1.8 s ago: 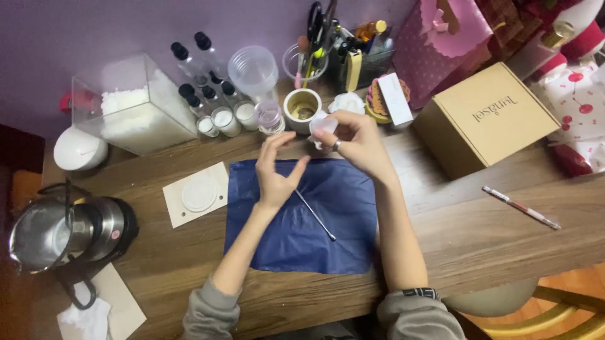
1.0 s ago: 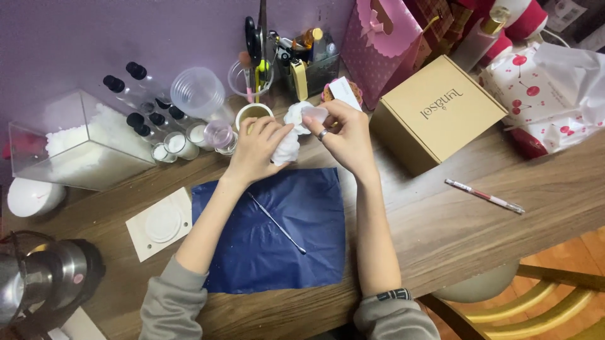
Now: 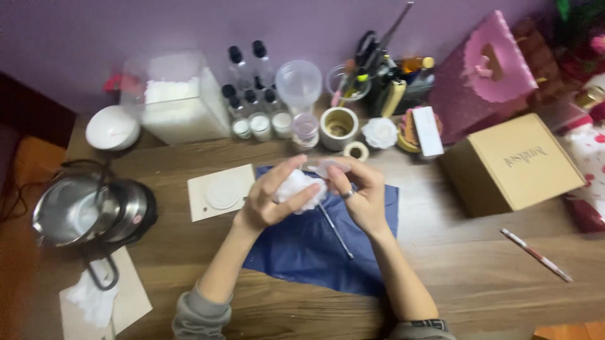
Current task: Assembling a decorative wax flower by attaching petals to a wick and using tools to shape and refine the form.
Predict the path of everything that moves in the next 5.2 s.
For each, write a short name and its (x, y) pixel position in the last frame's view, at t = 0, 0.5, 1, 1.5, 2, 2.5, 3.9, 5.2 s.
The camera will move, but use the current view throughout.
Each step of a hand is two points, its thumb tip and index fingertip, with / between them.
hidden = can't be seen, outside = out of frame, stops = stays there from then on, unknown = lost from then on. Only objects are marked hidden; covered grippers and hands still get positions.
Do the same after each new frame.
white wax flower with wick: (302, 189) (273, 194) (284, 184) (281, 172) (287, 174) (288, 190) (299, 198) (298, 195)
translucent wax petal: (330, 167) (312, 180) (314, 168) (309, 161) (321, 158) (320, 171) (313, 188) hidden
left hand: (313, 192)/(322, 191) (284, 197)/(257, 199) (289, 183)/(273, 153) (289, 185)/(284, 160) (291, 191)/(292, 163) (303, 205)/(299, 178) (313, 213)/(312, 180) (311, 210)/(308, 187)
right hand: (329, 168)/(324, 166) (305, 184)/(303, 180) (307, 170)/(304, 173) (305, 163)/(302, 162) (315, 161)/(316, 153) (321, 172)/(325, 162) (317, 185)/(316, 185) (315, 184)/(315, 179)

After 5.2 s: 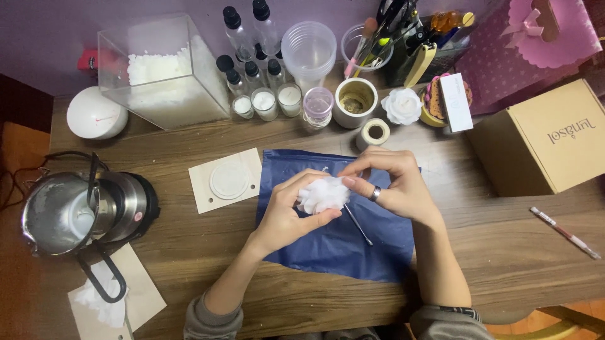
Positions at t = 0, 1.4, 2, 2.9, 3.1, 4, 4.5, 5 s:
white wax flower with wick: (322, 195) (321, 191) (309, 186) (318, 192) (322, 197) (324, 199) (315, 190) (304, 189)
left hand: (338, 212)/(333, 184) (339, 205)/(331, 180) (327, 199)/(317, 175) (336, 209)/(329, 183) (340, 214)/(334, 185) (341, 215)/(337, 188) (331, 207)/(322, 181) (320, 205)/(312, 181)
right hand: (343, 181)/(342, 175) (334, 173)/(333, 173) (335, 173)/(333, 167) (339, 177)/(336, 171) (339, 178)/(340, 179) (338, 180)/(336, 185) (368, 153)/(346, 150) (328, 183)/(324, 171)

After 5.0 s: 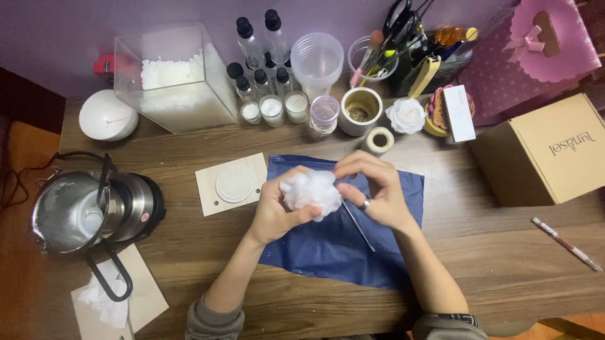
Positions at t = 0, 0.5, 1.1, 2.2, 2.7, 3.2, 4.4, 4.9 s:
white wax flower with wick: (311, 193) (314, 195) (321, 198) (326, 214) (328, 222) (332, 221) (327, 210) (327, 212)
left hand: (326, 209)/(319, 186) (332, 212)/(326, 185) (337, 215)/(331, 188) (339, 235)/(343, 206) (339, 244)/(344, 220) (339, 239)/(342, 218) (340, 232)/(339, 204) (345, 232)/(342, 204)
right hand: (334, 187)/(331, 176) (339, 179)/(338, 182) (349, 185)/(341, 170) (348, 205)/(345, 206) (349, 211)/(348, 211) (357, 211)/(352, 213) (372, 188)/(363, 172) (348, 196)/(346, 199)

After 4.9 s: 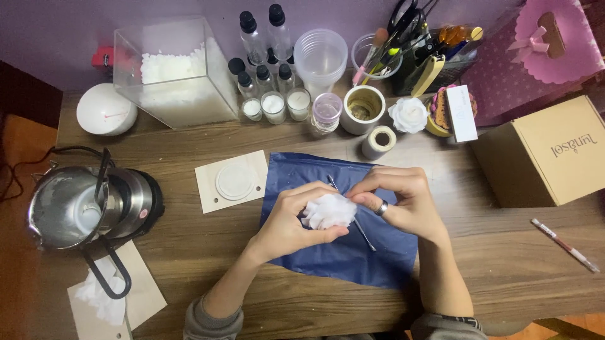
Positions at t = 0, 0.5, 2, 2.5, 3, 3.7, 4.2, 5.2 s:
white wax flower with wick: (329, 212) (325, 208) (323, 209) (313, 203) (311, 196) (307, 187) stops
left hand: (347, 231)/(344, 203) (341, 228)/(338, 199) (332, 220)/(330, 198) (320, 219)/(314, 201) (317, 203)/(317, 191) (284, 209)/(259, 167) (298, 196)/(294, 176) (300, 196)/(296, 176)
right hand: (351, 196)/(349, 199) (348, 208)/(346, 175) (352, 183)/(333, 168) (342, 181)/(299, 186) (331, 200)/(307, 172) (331, 202)/(311, 171) (311, 203)/(322, 165) (313, 204)/(325, 171)

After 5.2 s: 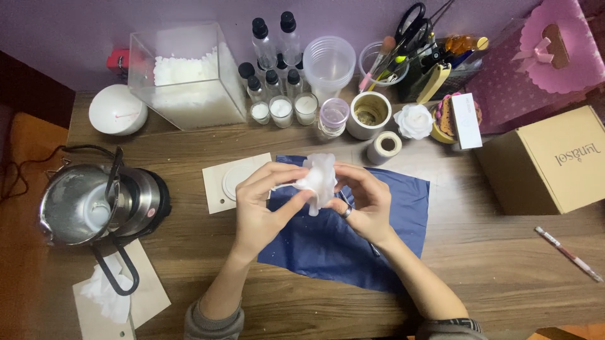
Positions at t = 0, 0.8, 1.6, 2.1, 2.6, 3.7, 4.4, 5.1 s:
white wax flower with wick: (319, 182) (316, 178) (318, 195) (319, 201) (320, 200) (317, 190) (320, 185) (318, 199)
left hand: (311, 192)/(308, 173) (301, 179)/(305, 169) (310, 203)/(310, 190) (310, 211)/(307, 205) (309, 210)/(310, 201) (317, 202)/(315, 182) (314, 197)/(308, 175) (310, 211)/(313, 194)
right hand: (323, 201)/(335, 169) (318, 199)/(330, 164) (333, 205)/(317, 184) (336, 210)/(316, 193) (340, 206)/(321, 197) (332, 194)/(311, 179) (327, 205)/(332, 170) (329, 217)/(331, 186)

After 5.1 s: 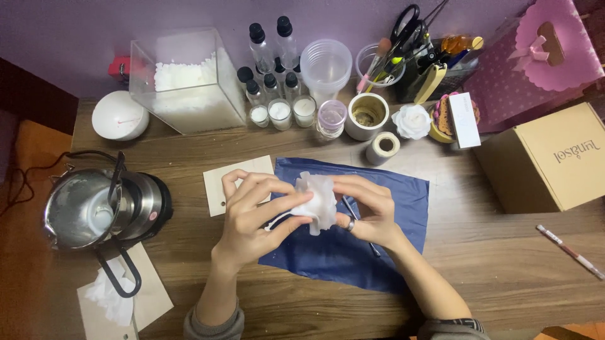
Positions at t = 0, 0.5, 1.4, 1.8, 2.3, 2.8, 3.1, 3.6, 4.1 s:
white wax flower with wick: (316, 201) (304, 187) (248, 186) (233, 182) (218, 203) (246, 223) (258, 223) (265, 232) (261, 204)
left hand: (308, 213)/(311, 196) (300, 201)/(289, 165) (242, 197)/(236, 179) (231, 195)/(221, 178) (214, 204)/(208, 187) (254, 215)/(254, 204) (266, 221)/(266, 214) (268, 219)/(268, 220) (265, 218)/(255, 202)
right hand: (327, 218)/(329, 188) (309, 207)/(312, 176) (251, 215)/(246, 197) (206, 214)/(195, 190) (237, 237)/(225, 194) (256, 241)/(245, 215) (266, 227)/(254, 220) (280, 236)/(265, 232) (265, 219)/(263, 193)

